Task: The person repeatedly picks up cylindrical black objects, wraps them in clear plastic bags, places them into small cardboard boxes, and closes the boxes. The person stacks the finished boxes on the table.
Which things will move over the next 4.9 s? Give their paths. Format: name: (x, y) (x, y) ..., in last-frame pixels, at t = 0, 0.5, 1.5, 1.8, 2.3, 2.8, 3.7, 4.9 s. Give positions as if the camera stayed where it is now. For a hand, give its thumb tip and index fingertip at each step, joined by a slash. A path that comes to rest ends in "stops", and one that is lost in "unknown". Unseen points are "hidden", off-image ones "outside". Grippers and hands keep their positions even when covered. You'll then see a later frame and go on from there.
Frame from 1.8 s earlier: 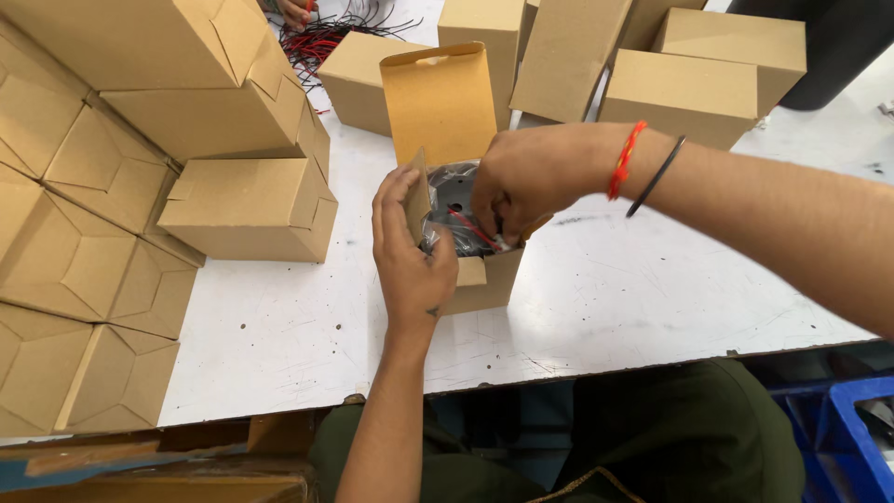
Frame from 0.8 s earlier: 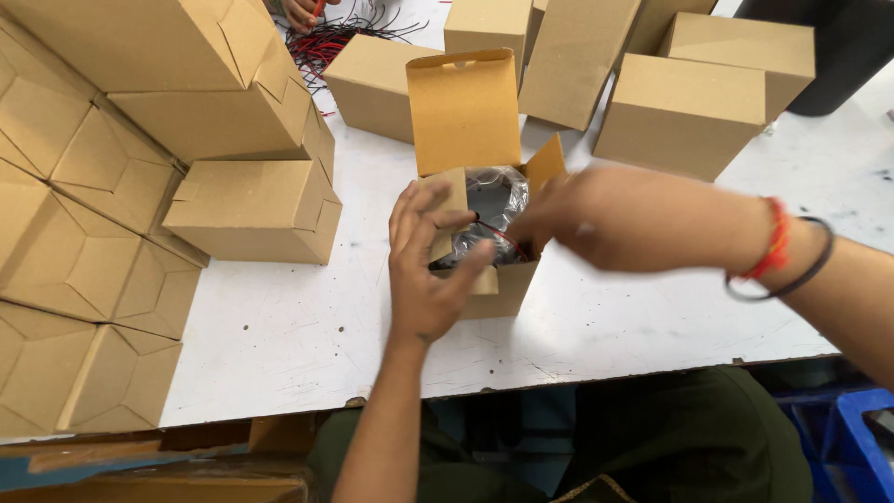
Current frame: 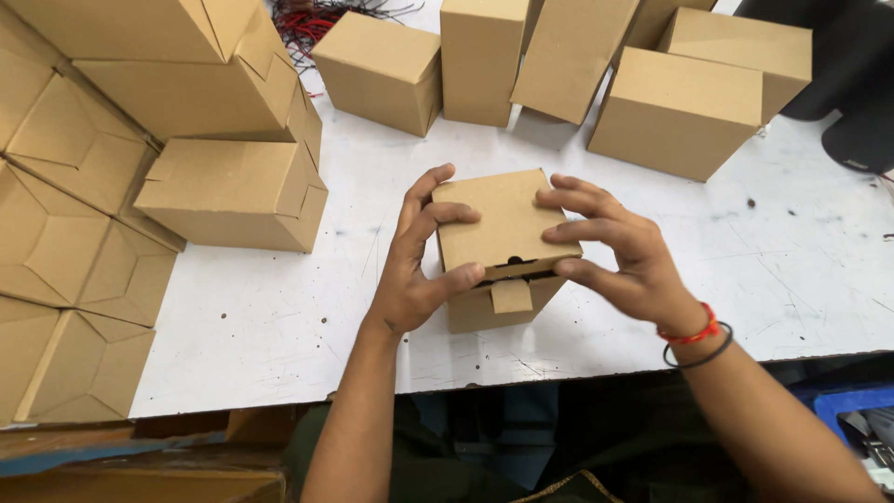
small cardboard box: (500, 245) (490, 243) (500, 257) (250, 169) (191, 132) stops
small cardboard box: (377, 70) (377, 70) (377, 70) (377, 70) (377, 70) (381, 13) (378, 115) (727, 204)
left hand: (476, 275)/(471, 222) (471, 291)/(487, 246) (496, 316)/(438, 213) (150, 163)/(166, 130) (139, 123)/(99, 157) (429, 236)/(388, 193) (411, 220)/(373, 184) (637, 107)/(639, 101)
right hand: (561, 271)/(554, 242) (511, 334)/(508, 287) (548, 285)/(520, 190) (527, 240)/(519, 219) (506, 252)/(510, 245) (386, 41)/(403, 4) (345, 115)/(343, 33) (609, 183)/(640, 123)

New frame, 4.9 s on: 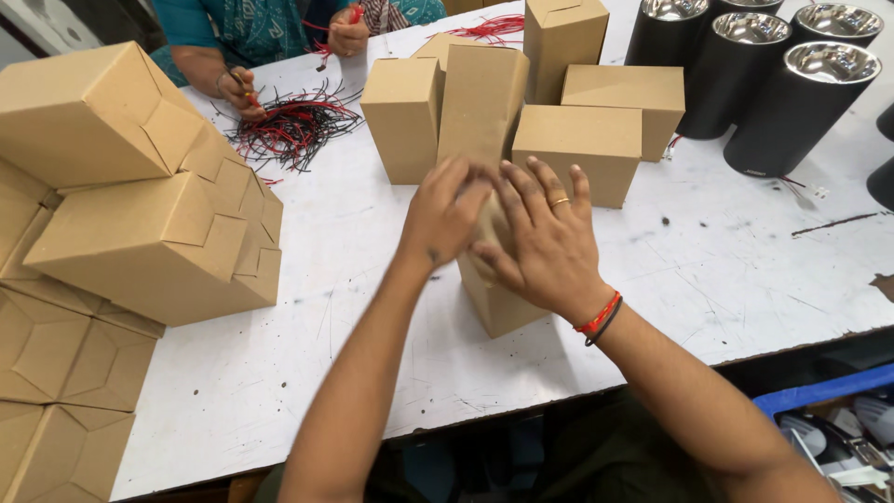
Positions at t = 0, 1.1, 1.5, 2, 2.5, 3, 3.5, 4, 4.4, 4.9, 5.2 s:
small cardboard box: (506, 265) (481, 259) (485, 300) (490, 286) (487, 297) (482, 294) (471, 334) (490, 341) (480, 342) (433, 330) (426, 312)
clear plastic bag: hidden hidden hidden hidden hidden hidden hidden (497, 336) (494, 332) (466, 332) (449, 333)
left hand: (490, 177)/(496, 170) (458, 217)/(490, 187) (516, 219)/(514, 201) (527, 207)/(475, 186) (514, 248)/(504, 193) (406, 303)/(417, 288) (500, 396)/(378, 289) (524, 429)/(395, 316) (510, 453)/(386, 315) (496, 414)/(370, 322) (493, 366)/(429, 319)
right hand: (480, 242)/(499, 187) (509, 410)/(512, 390) (470, 229)/(470, 166) (496, 331)/(539, 252) (479, 333)/(566, 245) (482, 356)/(507, 292) (509, 434)/(518, 350) (567, 384)/(580, 300) (566, 308)/(539, 320) (473, 370)/(479, 292) (412, 421)/(372, 361)

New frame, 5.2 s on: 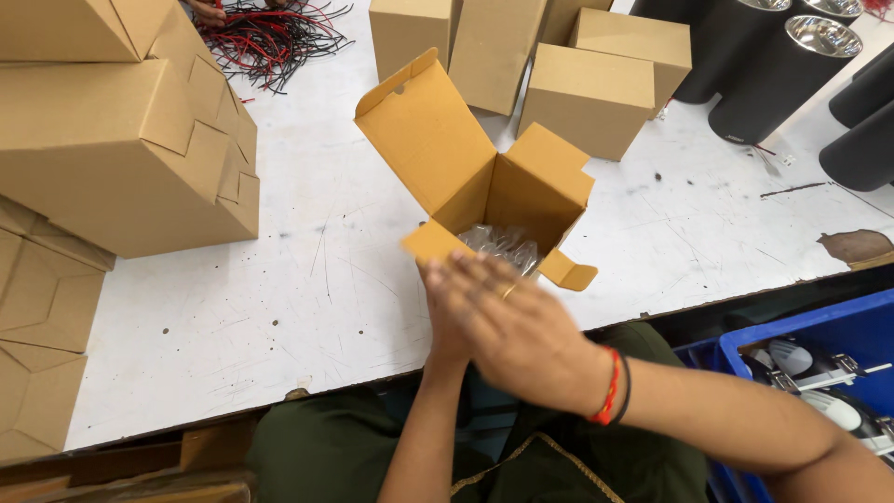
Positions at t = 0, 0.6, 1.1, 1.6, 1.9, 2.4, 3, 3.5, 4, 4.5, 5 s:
small cardboard box: (503, 217) (503, 222) (425, 185) (380, 153) stops
clear plastic bag: (500, 249) (499, 243) (686, 78) (733, 104) (676, 178) (596, 268) (523, 307) (512, 392) (569, 356) (592, 387) (633, 381)
black cylindrical lamp: (782, 80) (782, 80) (782, 80) (812, 77) (762, 144) (671, 229) stops
left hand: (521, 290)/(467, 239) (539, 295)/(479, 231) (451, 251)/(379, 218) (401, 250)/(345, 235) (545, 288)/(498, 244) (492, 282)/(480, 282) (500, 294)/(443, 258) (500, 281)/(500, 263) (526, 272)/(548, 270) (535, 253)/(561, 229) (517, 227)/(537, 237)
right hand: (475, 325)/(445, 263) (530, 262)/(502, 246) (815, 2)/outside (782, 76)/(800, 80) (735, 176)/(746, 166) (676, 223)/(655, 221) (510, 338)/(517, 305) (569, 477)/(562, 376) (662, 306)/(666, 300) (698, 336)/(631, 308) (679, 241)/(650, 246)

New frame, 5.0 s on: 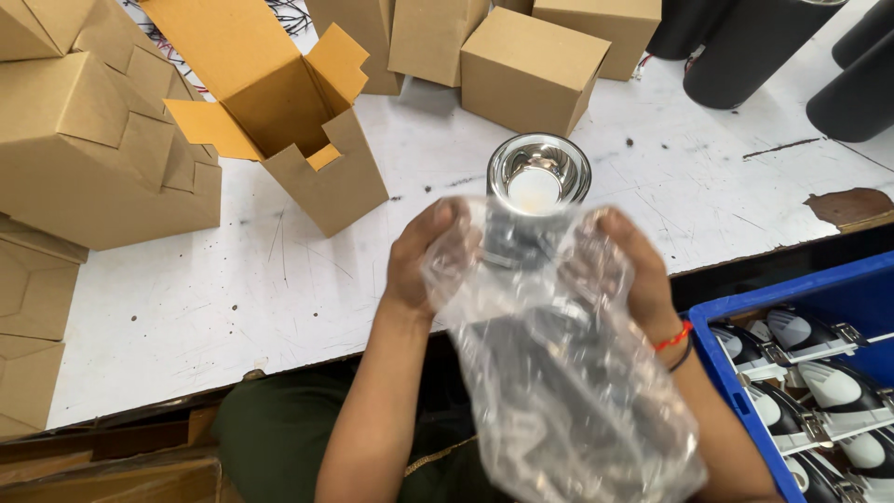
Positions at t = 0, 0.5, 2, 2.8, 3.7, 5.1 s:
small cardboard box: (304, 140) (304, 140) (300, 174) (352, 202) (376, 213) (399, 200)
clear plastic bag: (559, 356) (546, 183) (328, 35) (339, 160) (384, 185) (390, 187)
black cylindrical lamp: (536, 196) (536, 196) (270, 29) (322, 169) (361, 183) (375, 187)
left hand: (437, 206)/(459, 215) (475, 206)/(472, 199) (248, 161)/(175, 160) (310, 203)/(269, 175) (327, 223)/(295, 190) (394, 234)/(367, 201)
right hand: (609, 213)/(581, 219) (572, 208)/(574, 180) (328, 54)/outside (406, 219)/(398, 165) (388, 128)/(385, 126) (486, 111)/(466, 98)

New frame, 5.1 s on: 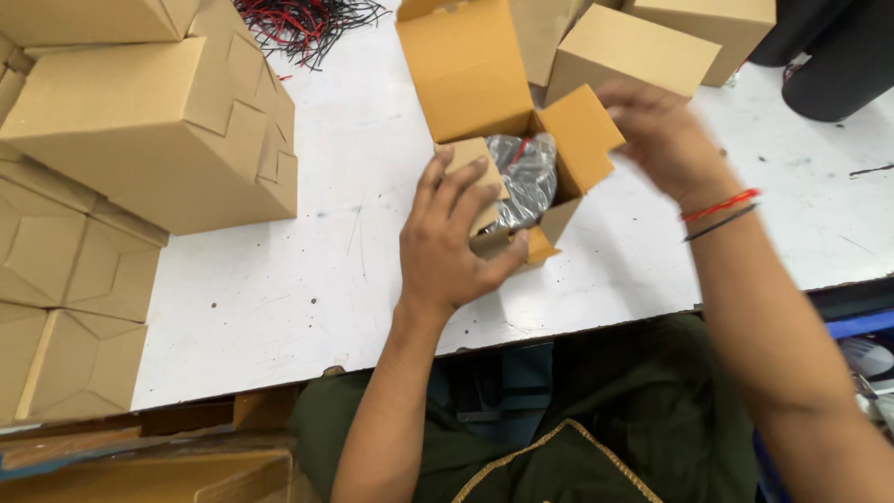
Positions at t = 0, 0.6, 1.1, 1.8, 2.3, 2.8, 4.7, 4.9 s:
small cardboard box: (510, 196) (525, 205) (521, 211) (524, 209) (524, 211) (229, 151) hidden hidden
small cardboard box: (631, 59) (631, 59) (631, 59) (631, 59) (631, 59) (631, 59) (618, 200) hidden
left hand: (519, 230)/(496, 194) (538, 247)/(481, 208) (500, 243)/(482, 235) (511, 232)/(499, 207) (522, 261)/(476, 181) (53, 161)/(69, 118) unknown
right hand: (620, 110)/(598, 95) (566, 226)/(559, 204) (563, 255)/(553, 235) (530, 294)/(533, 272) (526, 243)/(552, 158) (570, 221)/(535, 176) (541, 234)/(537, 192) unknown

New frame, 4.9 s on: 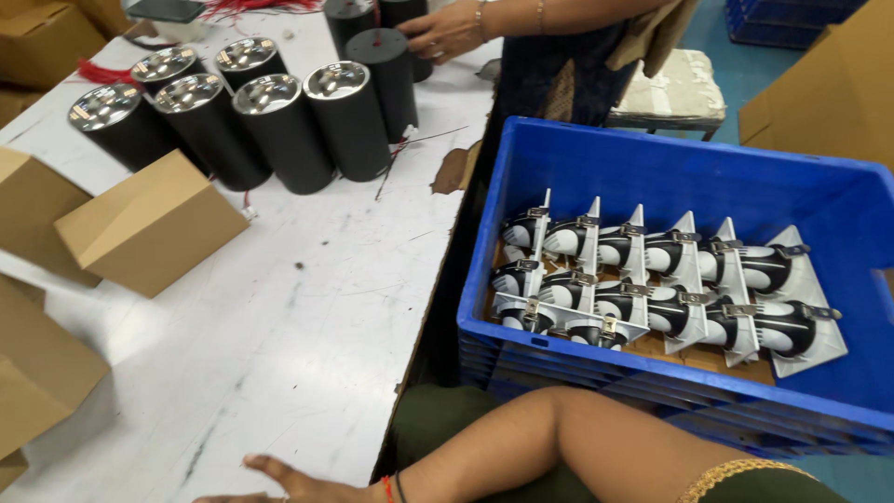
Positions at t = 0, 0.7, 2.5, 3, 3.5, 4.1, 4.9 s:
clear plastic bag: hidden hidden outside (297, 306) (382, 162) (342, 451) outside
black cylindrical lamp: (349, 120) (349, 120) hidden hidden (341, 96) (231, 415) (206, 483)

